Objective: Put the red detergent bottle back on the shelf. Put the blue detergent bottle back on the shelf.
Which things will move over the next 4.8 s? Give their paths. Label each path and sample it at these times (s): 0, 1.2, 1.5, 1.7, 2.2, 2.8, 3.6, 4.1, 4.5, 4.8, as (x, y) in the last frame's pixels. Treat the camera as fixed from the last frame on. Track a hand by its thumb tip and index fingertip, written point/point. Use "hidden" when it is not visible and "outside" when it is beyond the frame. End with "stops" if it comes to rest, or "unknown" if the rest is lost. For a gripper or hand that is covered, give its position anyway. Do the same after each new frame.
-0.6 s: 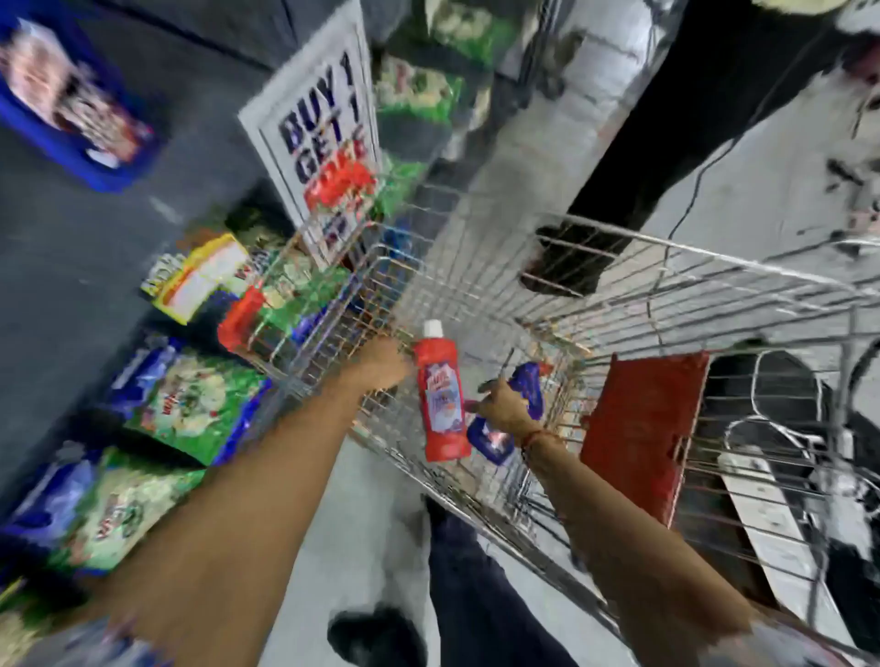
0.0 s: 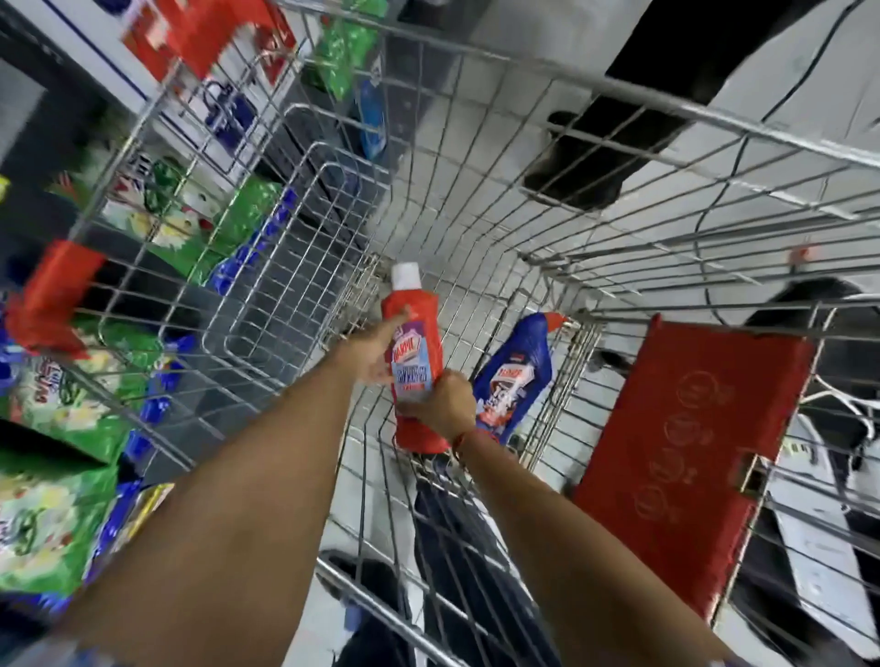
blue Harpic bottle with orange cap: (512, 381) (512, 381) (512, 381) (512, 381) (512, 381) (512, 381) (512, 381) (509, 378) (506, 379) (471, 334)
right hand: (389, 406)/(425, 385) outside unknown

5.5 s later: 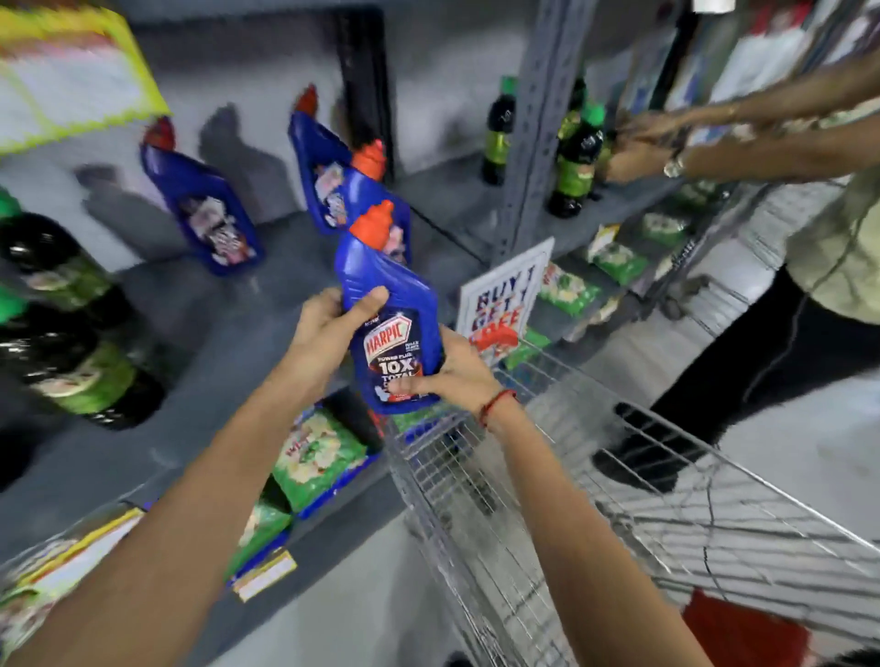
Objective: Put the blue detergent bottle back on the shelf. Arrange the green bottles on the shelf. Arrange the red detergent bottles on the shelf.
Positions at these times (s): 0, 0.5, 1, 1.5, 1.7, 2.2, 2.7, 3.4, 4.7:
blue Harpic bottle with orange cap: (390, 323) (254, 279) (263, 285) (269, 293) (272, 293) (273, 292) (293, 292) stops
blue Harpic bottle with orange cap: (382, 206) (382, 206) (382, 206) (368, 225) (371, 226) (375, 231) (374, 238) (374, 238) hidden
dark Sunny bottle with green cap: (72, 369) (72, 369) (72, 369) (72, 369) (72, 369) (72, 369) (72, 369) (80, 361) outside
left hand: (382, 295)/(390, 298) (239, 268)/(232, 245) (265, 302)/(240, 284) (297, 346)/(266, 324) (297, 347)/(268, 328) (297, 347)/(268, 329) (75, 462)/(52, 470) outside outside
right hand: (392, 393)/(400, 344) (266, 340)/(272, 273) (305, 327)/(323, 296) (348, 296)/(412, 246) (357, 295)/(413, 251) (358, 297)/(414, 253) (189, 412)/(223, 373) (96, 433)/(146, 380) outside

